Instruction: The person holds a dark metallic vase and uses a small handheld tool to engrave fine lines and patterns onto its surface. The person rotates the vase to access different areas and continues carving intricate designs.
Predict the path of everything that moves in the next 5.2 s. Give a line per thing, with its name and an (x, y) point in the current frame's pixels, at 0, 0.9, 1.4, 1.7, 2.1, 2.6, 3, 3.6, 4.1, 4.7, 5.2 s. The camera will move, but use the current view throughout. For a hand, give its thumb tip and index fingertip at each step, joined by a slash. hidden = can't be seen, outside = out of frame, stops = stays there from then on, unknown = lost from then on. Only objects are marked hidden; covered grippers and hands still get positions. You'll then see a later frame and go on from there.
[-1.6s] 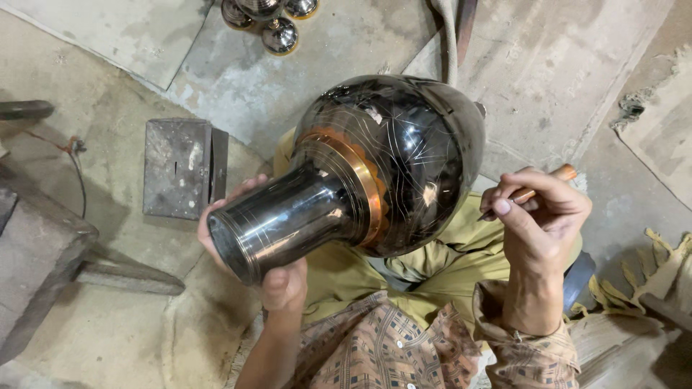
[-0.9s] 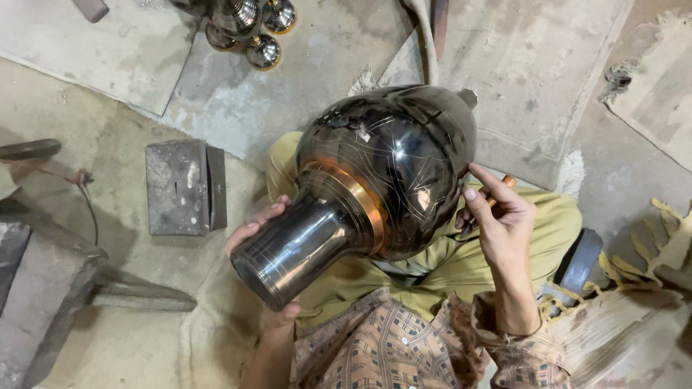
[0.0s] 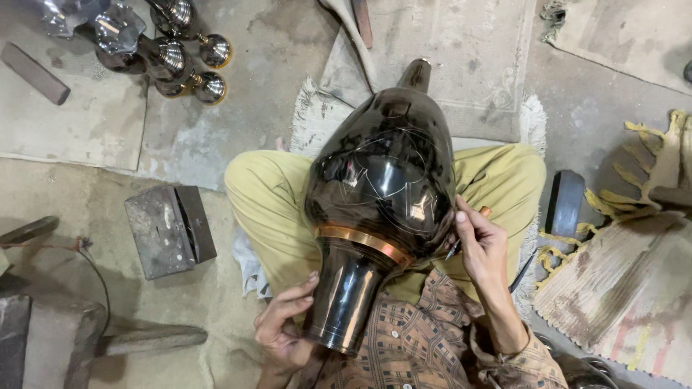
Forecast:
large dark engraved metal vase: (381, 184) (388, 190) (399, 207) (403, 214) (415, 234) (417, 238) (419, 240) (414, 237) (419, 215) (407, 207) (400, 174)
orange-handled engraving tool: (467, 231) (475, 233) (481, 263) (486, 272) (552, 231) (577, 150) (583, 136) (599, 228) (589, 268) (507, 333) (454, 318)
left hand: (322, 316)/(310, 300) (365, 309)/(348, 278) (396, 366)/(342, 266) (362, 361)/(320, 266) (329, 353)/(310, 264) (331, 343)/(308, 272) (324, 341)/(305, 268) (271, 275)/(280, 218) (298, 166)/(291, 149) (358, 77)/(363, 62) (356, 84)/(354, 73)
right hand: (457, 211)/(455, 192) (463, 221)/(458, 207) (470, 247)/(460, 251) (465, 261)/(463, 267) (521, 216)/(526, 204) (540, 136)/(572, 122) (528, 129)/(566, 113) (561, 212)/(582, 217) (555, 255)/(572, 247) (459, 361)/(482, 319) (403, 346)/(435, 300)

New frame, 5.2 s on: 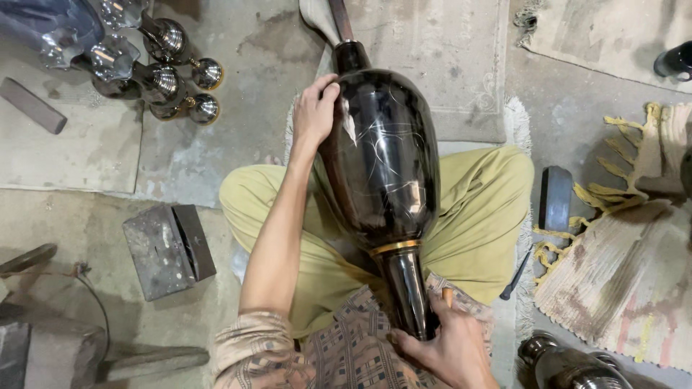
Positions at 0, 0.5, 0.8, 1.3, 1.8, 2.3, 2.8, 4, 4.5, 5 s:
large dark engraved metal vase: (382, 168) (382, 170) (381, 175) (382, 173) (389, 150) (395, 156) (383, 164) (377, 160) (372, 157) (368, 156)
orange-handled engraving tool: (447, 303) (431, 305) (426, 305) (417, 304) (421, 271) (415, 284) (411, 296) (423, 132) (421, 135) (410, 120)
left hand: (332, 86)/(331, 76) (339, 101)/(338, 82) (334, 105)/(336, 82) (331, 130)/(326, 84) (347, 128)/(330, 70) (367, 102)/(346, 74) (356, 100)/(349, 59) (345, 103)/(345, 65) (362, 106)/(361, 71) (362, 103)/(358, 69)
right hand: (399, 333)/(428, 287) (377, 339)/(411, 291) (374, 345)/(389, 307) (378, 349)/(389, 309) (379, 308)/(403, 270) (368, 314)/(390, 281) (367, 336)/(388, 291) (388, 140)/(384, 127) (391, 147)/(393, 123) (377, 130)/(379, 114)

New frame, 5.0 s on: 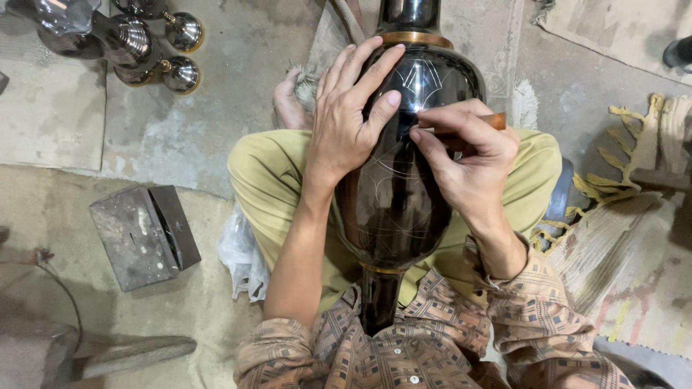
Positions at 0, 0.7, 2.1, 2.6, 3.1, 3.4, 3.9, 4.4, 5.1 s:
large dark engraved metal vase: (398, 157) (398, 156) (403, 154) (410, 155) (412, 153) (413, 153) (411, 153) (409, 154) (404, 156)
orange-handled engraving tool: (462, 123) (464, 130) (475, 168) (494, 158) (495, 157) (494, 156) (491, 161) (485, 178) (474, 188)
right hand: (416, 129)/(424, 112) (420, 134)/(420, 133) (431, 173)/(433, 177) (446, 147)/(455, 156) (450, 140)/(460, 147) (450, 140)/(461, 149) (446, 146)/(455, 155) (438, 163)/(448, 172) (427, 178)/(435, 186)

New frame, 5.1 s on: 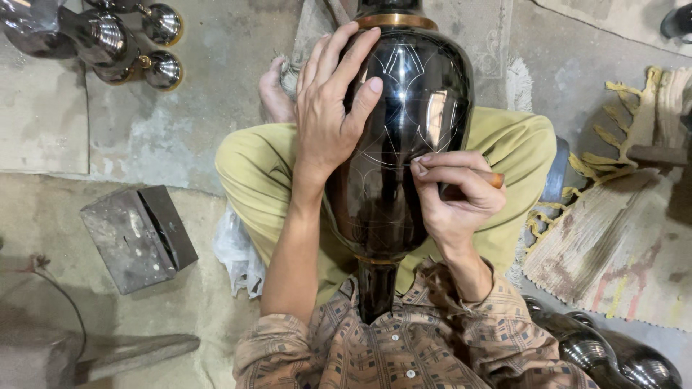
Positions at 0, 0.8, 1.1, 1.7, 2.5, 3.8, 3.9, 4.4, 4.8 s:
orange-handled engraving tool: (463, 173) (450, 117) (451, 118) (454, 120) (460, 139) (478, 140) (477, 141) (476, 142) (470, 150)
right hand: (415, 165)/(423, 173) (405, 120)/(407, 122) (405, 122)/(408, 124) (412, 131)/(412, 129) (419, 148)/(420, 150) (433, 124)/(444, 134) (432, 124)/(443, 135) (430, 127)/(440, 138) (423, 137)/(433, 147)

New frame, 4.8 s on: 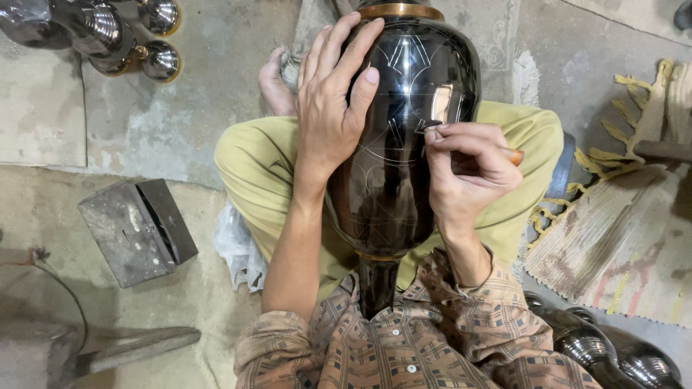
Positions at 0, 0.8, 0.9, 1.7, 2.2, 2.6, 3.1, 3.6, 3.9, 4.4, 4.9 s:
large dark engraved metal vase: (391, 135) (392, 135) (393, 136) (395, 141) (396, 142) (389, 152) stops
orange-handled engraving tool: (476, 146) (472, 157) (470, 158) (500, 135) (507, 99) (511, 75) (515, 84) (516, 118) (473, 112) stops
left hand: (373, 68)/(374, 22) (374, 70)/(377, 26) (373, 68)/(376, 24) (369, 69)/(371, 26) (342, 73)/(322, 44) (297, 95)/(313, 51) (328, 63)/(317, 7) (369, 58)/(366, 15) stops
right hand: (429, 133)/(438, 142) (425, 142)/(433, 152) (423, 144)/(432, 154) (469, 132)/(479, 133) (489, 51)/(450, 69) (478, 78)/(482, 71) (478, 82)/(485, 65) (476, 119)/(505, 68) (427, 127)/(451, 71) (419, 118)/(428, 109) (425, 121)/(426, 123)

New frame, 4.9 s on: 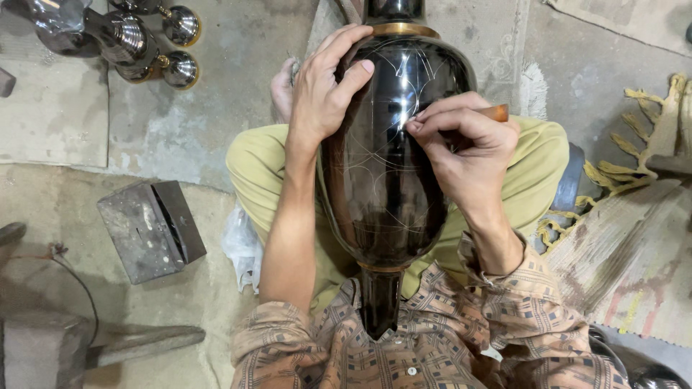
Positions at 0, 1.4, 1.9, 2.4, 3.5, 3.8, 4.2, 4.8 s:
large dark engraved metal vase: (391, 151) (393, 151) (399, 148) (406, 149) (405, 149) (404, 150) (402, 147) (400, 147)
orange-handled engraving tool: (462, 118) (471, 146) (475, 152) (480, 155) (490, 147) (489, 147) (483, 154) (476, 170)
left hand: (366, 67)/(364, 31) (368, 67)/(364, 29) (376, 88)/(391, 48) (378, 99)/(390, 54) (377, 99)/(386, 57) stops
right hand: (418, 124)/(418, 126) (424, 153)/(432, 161) (428, 159)/(435, 166) (438, 156)/(443, 162) (445, 132)/(453, 140) (442, 134)/(452, 141) (439, 142)/(449, 152) (429, 157)/(439, 166)

